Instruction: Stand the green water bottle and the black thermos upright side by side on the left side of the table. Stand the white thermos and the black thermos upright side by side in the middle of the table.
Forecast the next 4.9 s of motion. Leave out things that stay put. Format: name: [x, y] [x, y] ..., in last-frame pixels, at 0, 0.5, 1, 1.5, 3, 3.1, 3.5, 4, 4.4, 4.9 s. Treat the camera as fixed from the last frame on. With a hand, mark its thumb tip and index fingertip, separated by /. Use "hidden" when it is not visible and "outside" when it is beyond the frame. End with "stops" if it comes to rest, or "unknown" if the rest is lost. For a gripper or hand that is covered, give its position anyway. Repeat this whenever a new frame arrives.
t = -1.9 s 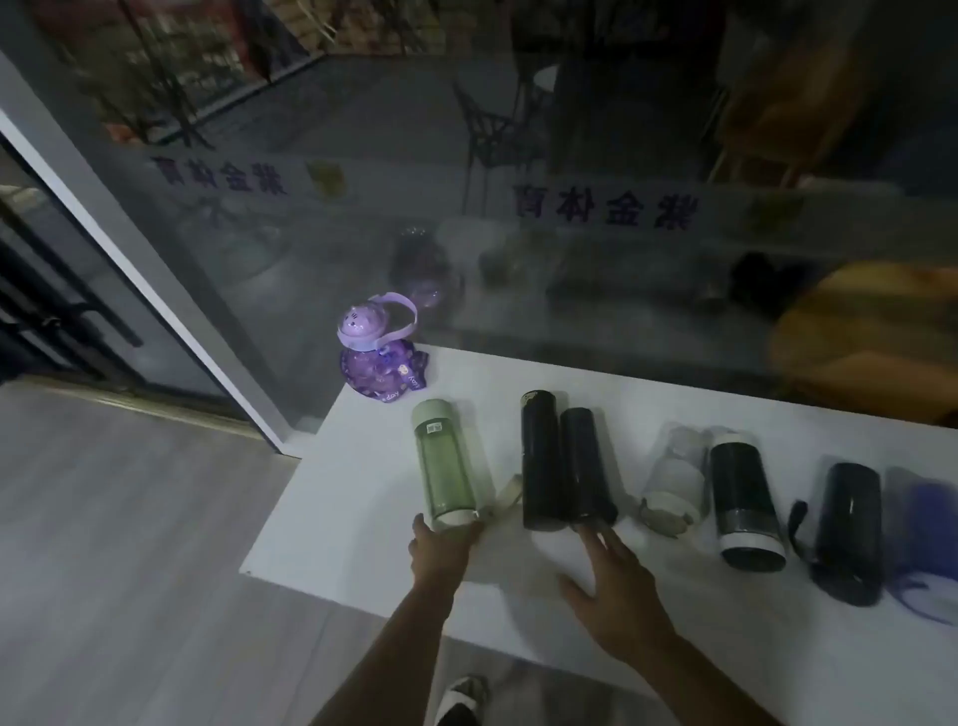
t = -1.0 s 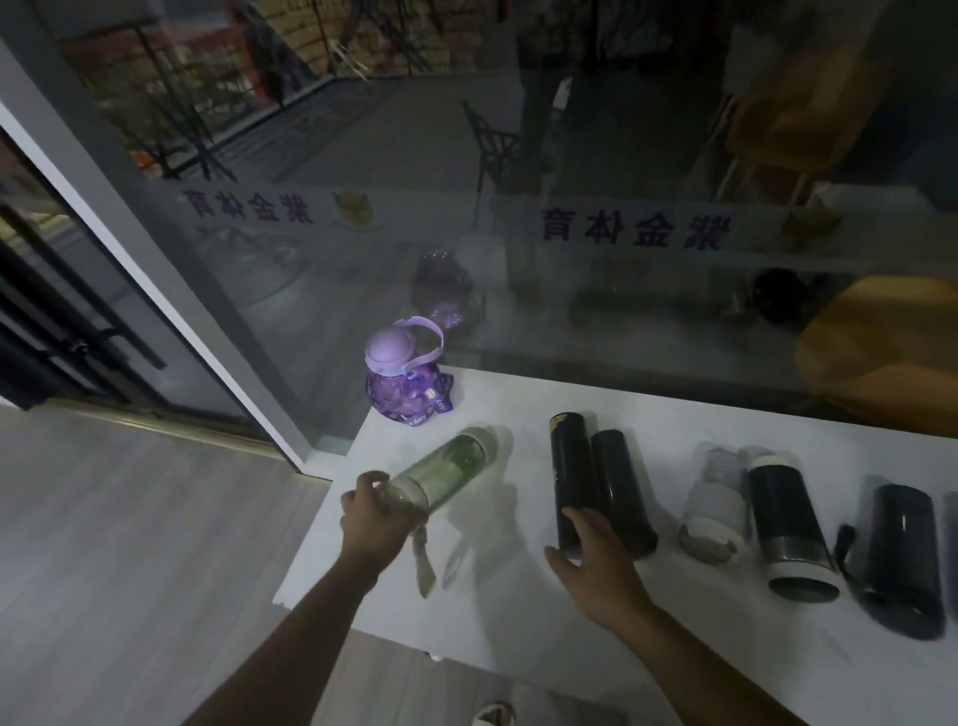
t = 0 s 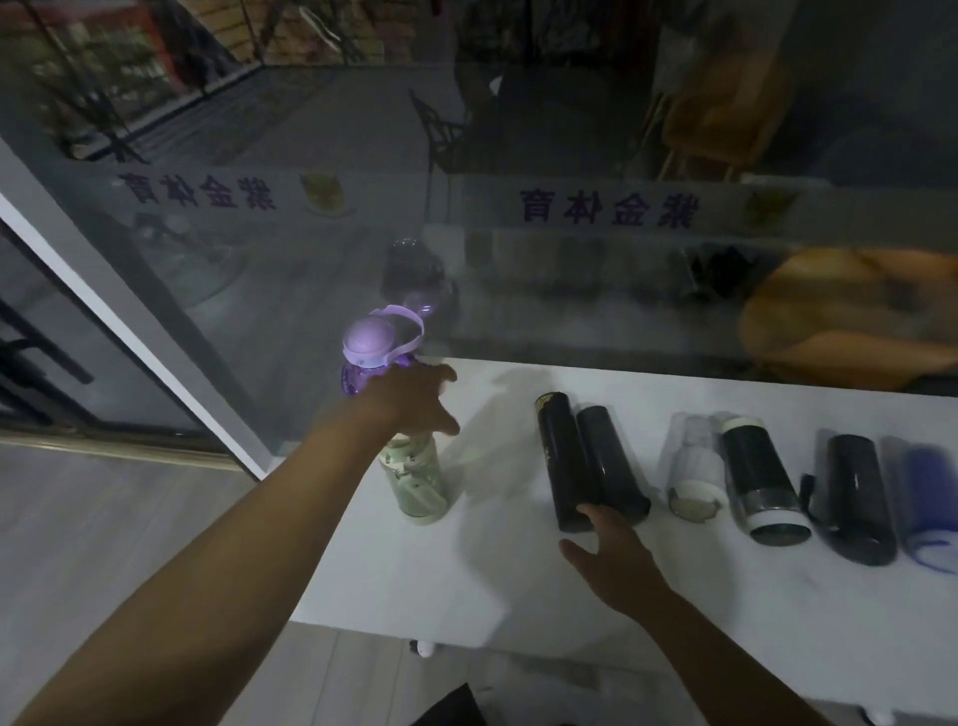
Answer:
tall slim black thermos: [564, 461] [564, 446] [556, 457] [516, 500] [503, 404] stops
dark grey flip-lid thermos: [612, 463] [612, 463] [612, 463] [612, 463] [612, 462] [609, 463] [604, 463] [576, 457] [562, 478] [571, 473]
left hand: [455, 429]/[450, 371] [609, 491]/[559, 453] [603, 511]/[570, 509] [538, 560]/[498, 521] [568, 419]/[545, 362] [572, 478]/[546, 417] [519, 598]/[483, 534] [517, 608]/[494, 540] [518, 613]/[499, 550] [589, 614]/[584, 561]
right hand: [563, 540]/[579, 502] [645, 583]/[667, 550] [695, 559]/[695, 523] [660, 538]/[642, 504] [607, 512]/[630, 473] [597, 509]/[625, 472] [589, 512]/[619, 475] [577, 454]/[575, 414] [561, 473]/[552, 430] [648, 446]/[658, 407]

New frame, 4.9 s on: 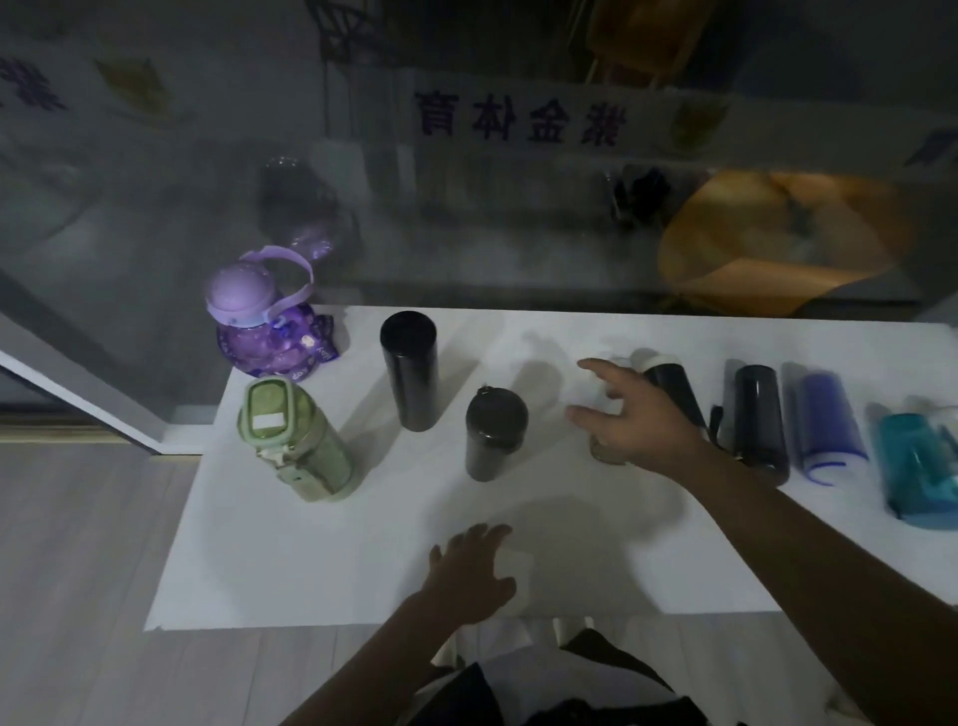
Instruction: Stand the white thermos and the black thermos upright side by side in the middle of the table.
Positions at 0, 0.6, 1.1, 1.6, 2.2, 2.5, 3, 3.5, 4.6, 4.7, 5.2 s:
small white thermos: [609, 434] [625, 400] [620, 408] [567, 385] [562, 387] [555, 383] stops
black thermos with silver and white bands: [675, 392] [675, 392] [675, 392] [675, 392] [675, 392] [675, 392] [658, 407] [655, 414] [649, 451] stops
left hand: [512, 577]/[508, 521] [674, 430]/[593, 400] [650, 449]/[598, 394] [598, 396]/[569, 351] [591, 406]/[572, 351] [635, 386]/[613, 325] [601, 555]/[552, 495] [581, 561]/[554, 491] [688, 597]/[675, 543] [727, 589]/[713, 532] [833, 477]/[754, 417]
right hand: [568, 407]/[580, 361] [706, 489]/[714, 441] [713, 482]/[710, 434] [715, 490]/[712, 445] [742, 505]/[739, 461] [710, 491]/[708, 446] [656, 453]/[682, 409] [675, 422]/[678, 390] [753, 427]/[757, 403] [819, 433]/[823, 409] [867, 506]/[886, 465]

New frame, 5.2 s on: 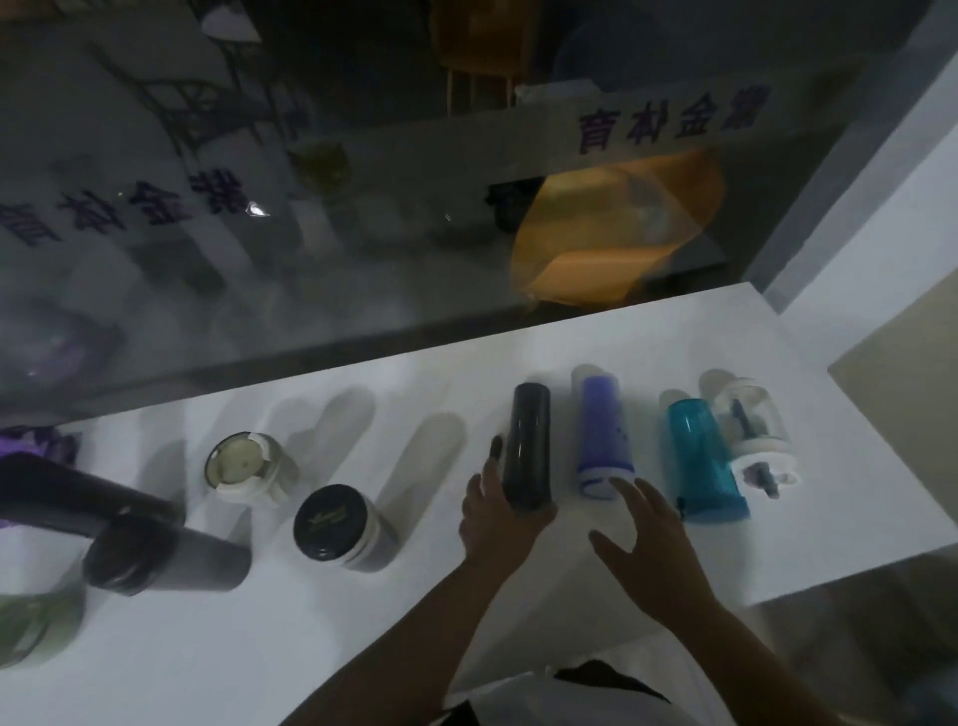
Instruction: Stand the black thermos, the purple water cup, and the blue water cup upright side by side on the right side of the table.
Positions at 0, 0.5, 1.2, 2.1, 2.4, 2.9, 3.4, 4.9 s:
black bottle with wrist strap: [527, 446] [513, 442] [431, 412] [424, 406] stops
purple cup with pale lid: [603, 436] [603, 436] [603, 436] [601, 427] [594, 426] [526, 488] [501, 497] [519, 492]
left hand: [562, 505]/[495, 451] [537, 501]/[490, 449] [444, 405]/[435, 371] [502, 486]/[467, 427] [502, 612]/[460, 545] [496, 626]/[469, 554] [485, 634]/[472, 564] [769, 493]/[688, 466]
right hand: [586, 535]/[609, 480] [612, 502]/[620, 457] [619, 513]/[623, 463] [582, 467]/[623, 412] [574, 466]/[610, 421] [517, 477]/[523, 431] [486, 511]/[488, 448] [766, 451]/[796, 424]

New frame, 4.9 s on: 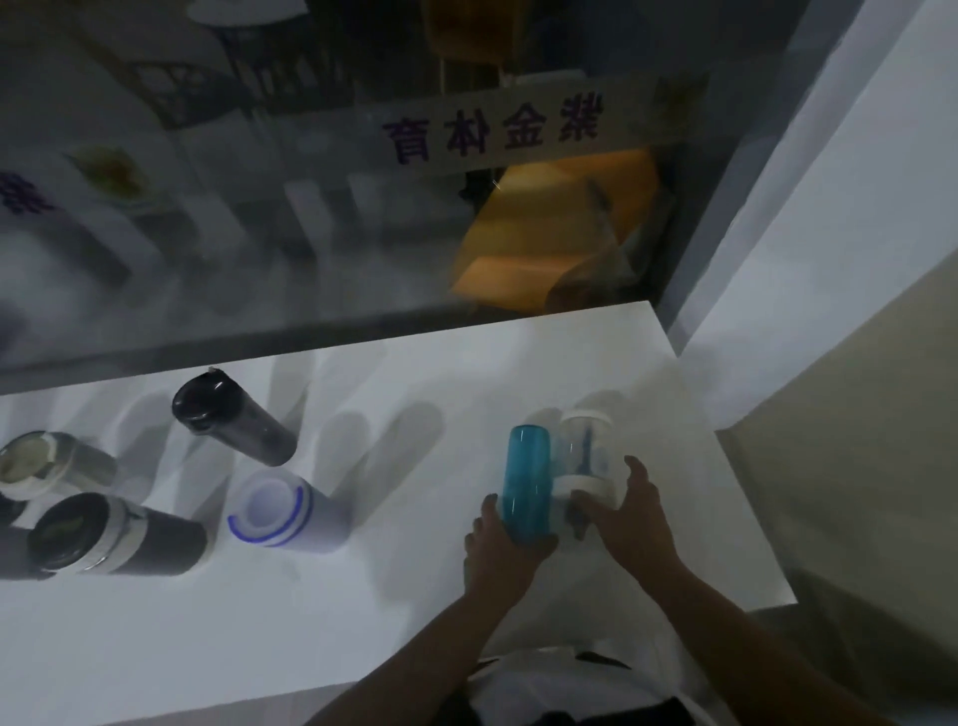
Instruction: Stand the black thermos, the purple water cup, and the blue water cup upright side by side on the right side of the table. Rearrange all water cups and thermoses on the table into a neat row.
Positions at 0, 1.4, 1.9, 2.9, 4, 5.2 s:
teal blue water cup: [527, 482] [390, 400] stops
clear straw cup with white lid: [584, 464] [566, 488] [567, 487] [441, 499] [281, 640] hidden
left hand: [563, 538]/[506, 499] [405, 399]/[391, 358] [437, 461]/[416, 393] [359, 659]/[360, 579] outside outside
right hand: [567, 493]/[621, 464] [551, 541]/[592, 483] [551, 541]/[587, 476] [436, 529]/[443, 465] outside outside

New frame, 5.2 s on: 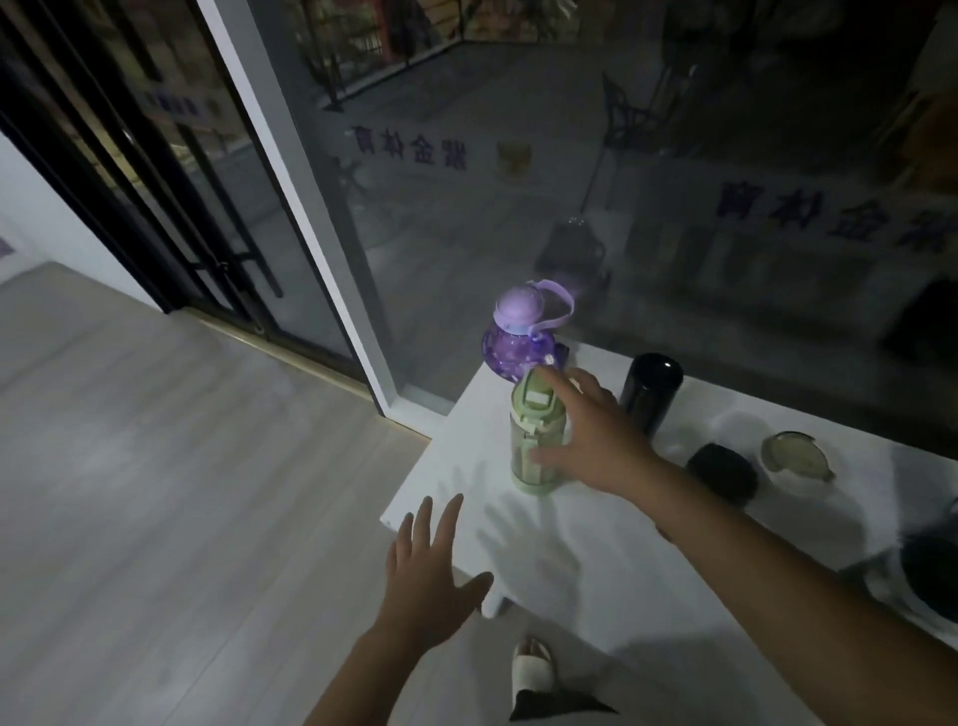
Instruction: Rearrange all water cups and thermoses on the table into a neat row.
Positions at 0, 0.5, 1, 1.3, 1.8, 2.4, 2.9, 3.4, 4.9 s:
green water bottle: [537, 431] [557, 421] [614, 341] [611, 347] [615, 342] [613, 341] [611, 337] stops
tall slim black thermos: [648, 394] [648, 394] [648, 394] [648, 394] [648, 394] [648, 394] [648, 394] [648, 394] [680, 365]
left hand: [491, 569]/[453, 490] [484, 497]/[470, 440] [491, 467]/[496, 423] [487, 471]/[499, 425] [483, 474]/[498, 426] [483, 474]/[498, 426] [487, 475]/[500, 428] [503, 469]/[507, 420] [501, 477]/[507, 434]
right hand: [527, 454]/[536, 370] [552, 390]/[547, 341] [600, 327]/[599, 279] [599, 332]/[599, 284] [608, 330]/[604, 283] [606, 333]/[604, 286] [609, 329]/[606, 285] [624, 318]/[676, 267] [670, 346]/[706, 316]

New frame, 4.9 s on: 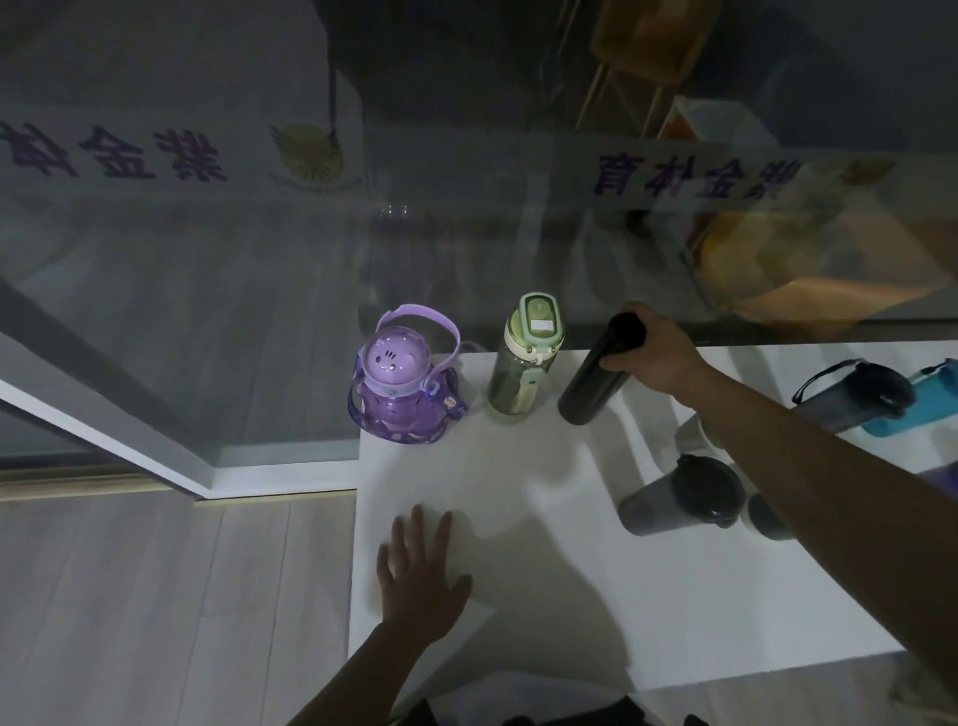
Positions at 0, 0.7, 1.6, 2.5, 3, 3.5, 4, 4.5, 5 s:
dark grey flip-lid thermos: [681, 497] [681, 497] [681, 497] [687, 493] [754, 446] [762, 370] [764, 370] [789, 371] [799, 378]
small white thermos: [699, 434] [699, 434] [655, 383] [672, 380] stops
left hand: [468, 578]/[443, 516] [545, 569]/[525, 505] [602, 588]/[550, 528] [617, 568]/[569, 515] [641, 577]/[610, 511] [661, 572]/[624, 500] [671, 568]/[627, 495] [666, 563]/[624, 494] [698, 551]/[671, 490]
right hand: [603, 366]/[618, 316] [738, 458]/[751, 384] [693, 402]/[676, 346] [696, 518]/[686, 438] [774, 444]/[768, 386] [774, 381]/[769, 330] [776, 378]/[764, 327] [788, 379]/[791, 316] [894, 412]/[903, 377]

